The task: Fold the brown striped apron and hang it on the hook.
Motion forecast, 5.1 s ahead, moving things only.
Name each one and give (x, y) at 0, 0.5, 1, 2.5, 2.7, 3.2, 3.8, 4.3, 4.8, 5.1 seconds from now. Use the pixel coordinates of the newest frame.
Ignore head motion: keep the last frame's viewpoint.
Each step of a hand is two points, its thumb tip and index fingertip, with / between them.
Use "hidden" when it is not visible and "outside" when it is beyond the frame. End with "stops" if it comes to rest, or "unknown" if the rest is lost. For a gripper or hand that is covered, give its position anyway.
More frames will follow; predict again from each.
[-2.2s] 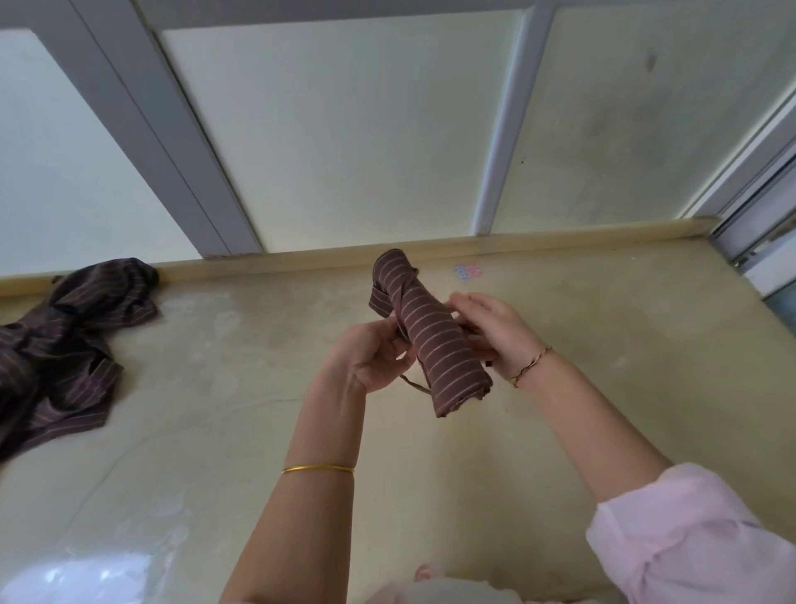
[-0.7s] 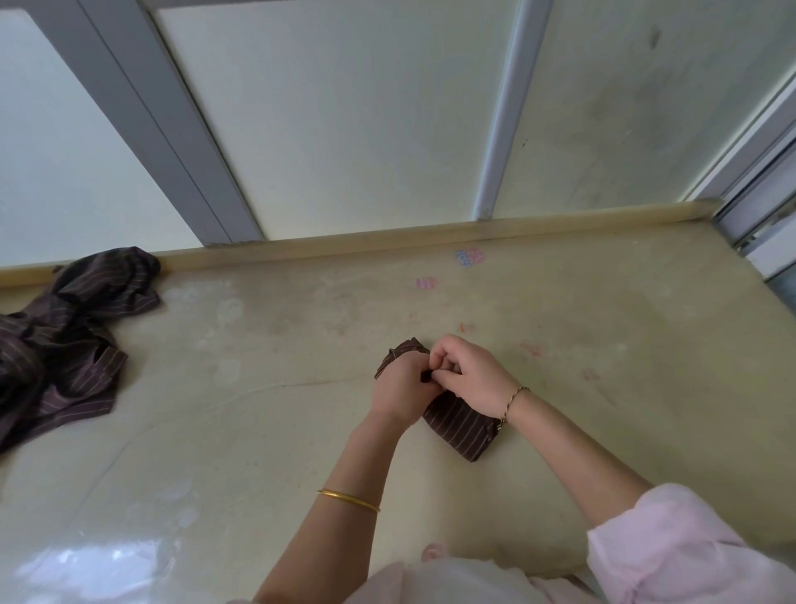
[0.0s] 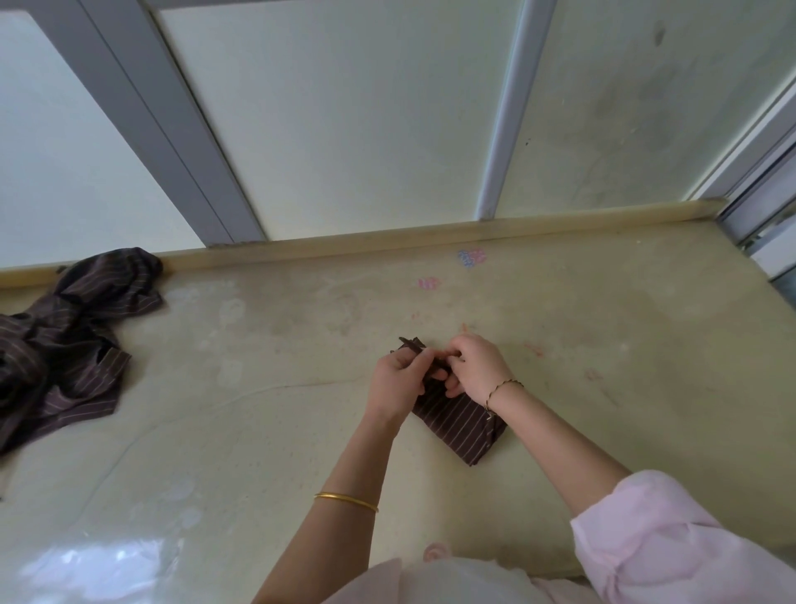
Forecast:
left hand: (430, 349)/(439, 364) (441, 371)/(440, 366) (429, 367)/(445, 356) (451, 372)/(444, 380) (440, 364)/(440, 379) (432, 357)/(426, 368) (436, 374)/(441, 375) (439, 377)/(440, 379) (430, 390)/(429, 393) (431, 395)/(428, 396)
right hand: (452, 351)/(444, 358) (457, 364)/(449, 362) (453, 368)/(432, 368) (445, 347)/(445, 364) (459, 366)/(438, 356) (439, 376)/(441, 369) (450, 373)/(445, 372) (460, 374)/(452, 368) (469, 368)/(477, 360) (459, 365)/(470, 366)

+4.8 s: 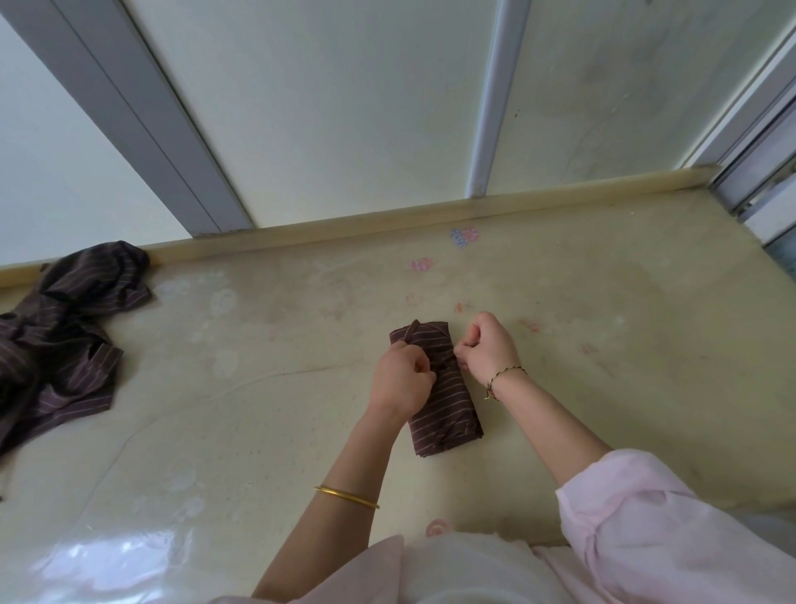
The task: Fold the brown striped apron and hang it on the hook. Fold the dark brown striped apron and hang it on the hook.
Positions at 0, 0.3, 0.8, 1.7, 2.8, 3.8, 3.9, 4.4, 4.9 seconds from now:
rolled brown striped apron: (438, 389) (435, 390) (452, 317) outside outside outside outside hidden hidden
dark brown striped apron with pocket: (62, 340) (62, 340) (62, 340) (62, 340) (62, 340) (62, 340) (62, 340) outside (32, 403)
left hand: (427, 371)/(425, 373) (428, 376)/(424, 376) (420, 276)/(413, 273) outside unknown
right hand: (465, 347)/(473, 338) (455, 345)/(465, 345) (455, 311)/(464, 280) outside outside outside (435, 62)/(428, 53) (168, 349)/(160, 355) (224, 297)/(229, 277)

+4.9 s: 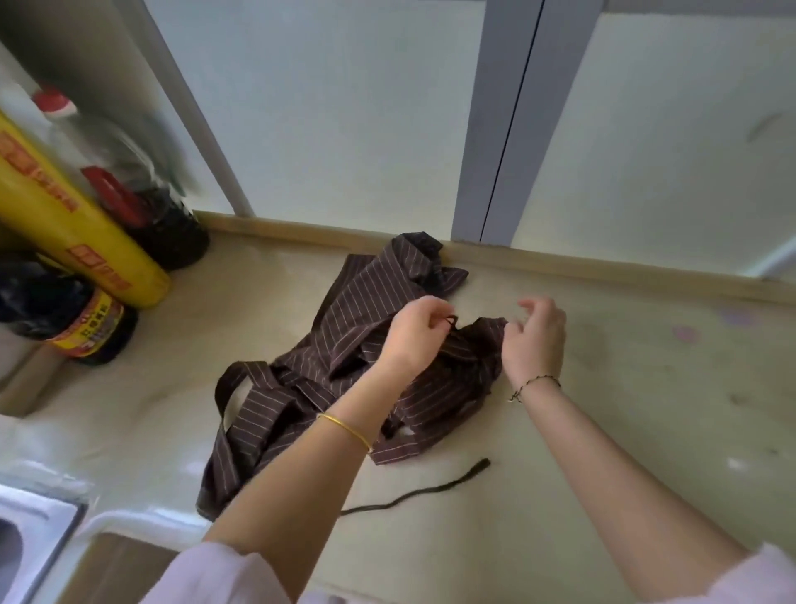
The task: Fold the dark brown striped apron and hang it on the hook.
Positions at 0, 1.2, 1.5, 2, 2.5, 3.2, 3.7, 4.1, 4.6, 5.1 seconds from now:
dark brown striped apron with pocket: (354, 367) (437, 363) (435, 373) (424, 353) (438, 367) (428, 360) (477, 358) (467, 348) (541, 410) outside
left hand: (446, 325)/(448, 303) (493, 86)/(485, 99) (496, 171)/(475, 156) (436, 70)/(431, 79) (335, 188)/(324, 172) (439, 236)/(410, 253) (462, 149)/(470, 166) (409, 112)/(419, 123) (411, 311)/(417, 270) (462, 597)/(413, 508)
right hand: (522, 318)/(525, 299) (493, 304)/(501, 307) (636, 278)/(629, 287) (655, 274)/(638, 285) (578, 279)/(601, 265) (467, 275)/(470, 254) (537, 279)/(539, 291) (504, 289)/(500, 285) (578, 352)/(586, 305) (608, 571)/(613, 543)

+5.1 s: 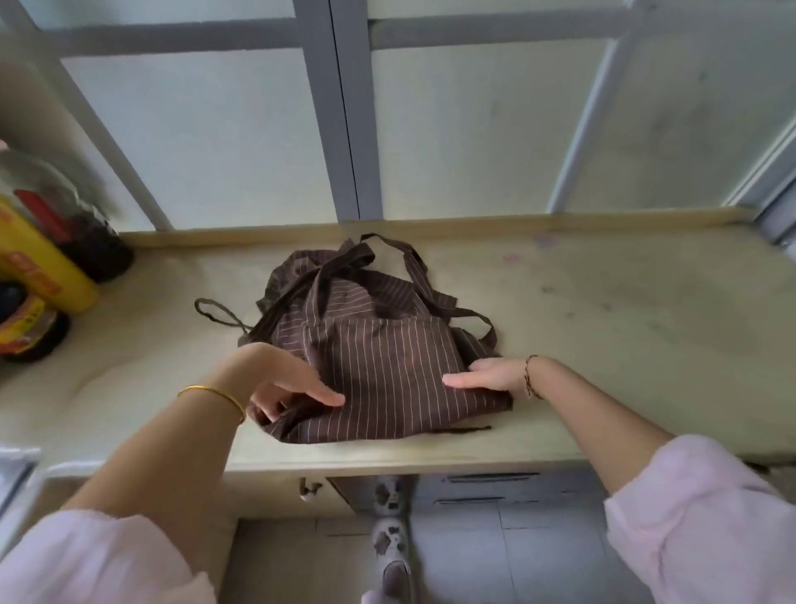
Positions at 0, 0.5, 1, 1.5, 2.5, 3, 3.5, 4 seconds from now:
dark brown striped apron with pocket: (371, 349) (374, 358) (368, 367) (372, 341) (362, 356) (367, 371) (461, 554) (496, 596)
left hand: (342, 413)/(319, 397) (316, 286)/(305, 284) (331, 260)/(334, 258) (285, 212)/(298, 213) (384, 479)/(365, 390) (349, 429)/(367, 413) unknown
right hand: (439, 378)/(462, 384) (440, 318)/(438, 327) (427, 294)/(435, 286) (464, 255)/(461, 250) (462, 427)/(452, 397) (481, 420)/(470, 410) outside (623, 445)/(595, 458)

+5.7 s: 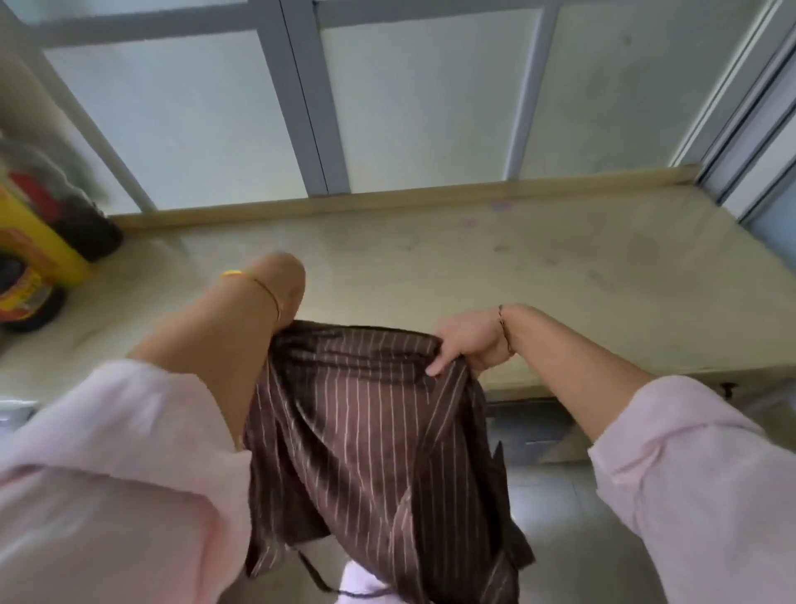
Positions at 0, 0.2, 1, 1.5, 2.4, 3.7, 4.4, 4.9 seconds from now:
dark brown striped apron with pocket: (379, 461) (401, 298) (443, 280) (444, 276) (444, 269) (437, 276) (443, 293) (441, 293)
right hand: (429, 377)/(415, 379) (469, 219)/(464, 207) (484, 200)/(488, 198) (484, 199)/(483, 204) (498, 191)/(498, 192) (547, 327)/(542, 318) (529, 350)/(538, 353) (538, 384)/(522, 377)

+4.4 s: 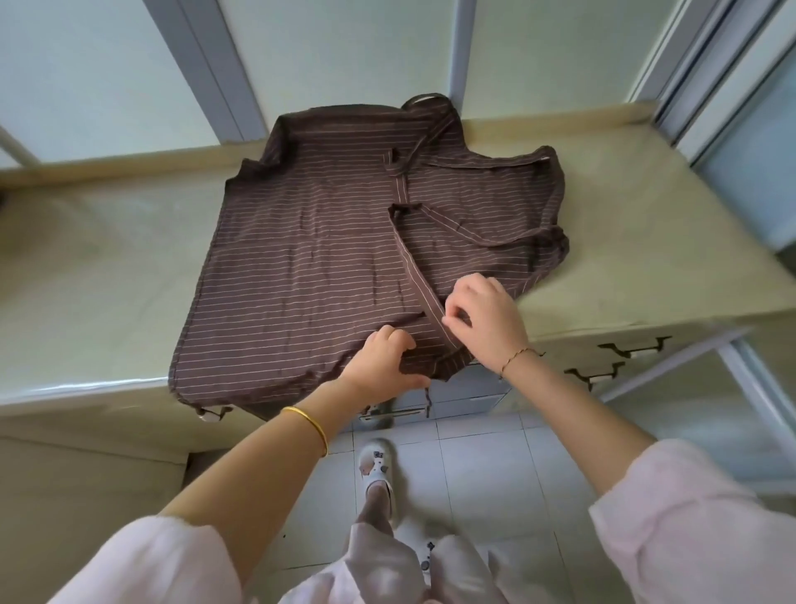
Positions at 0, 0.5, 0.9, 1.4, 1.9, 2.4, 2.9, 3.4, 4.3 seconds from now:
dark brown striped apron with pocket: (354, 255) (356, 255) (353, 254) (364, 267) (357, 266) (355, 245) (347, 246) (353, 256) (342, 242)
left hand: (428, 377)/(412, 339) (404, 365)/(409, 347) (386, 351)/(385, 325) (291, 396)/(296, 371) (246, 223)/(245, 217) (272, 181)/(273, 174) (253, 181)/(250, 180) (275, 188)/(274, 183) (333, 175)/(337, 170)
right hand: (446, 315)/(454, 319) (460, 350)/(444, 343) (465, 254)/(449, 243) (506, 365)/(502, 345) (451, 206)/(456, 202) (418, 152)/(418, 139) (408, 146)/(409, 137) (430, 162)/(430, 164) (370, 110)/(359, 122)

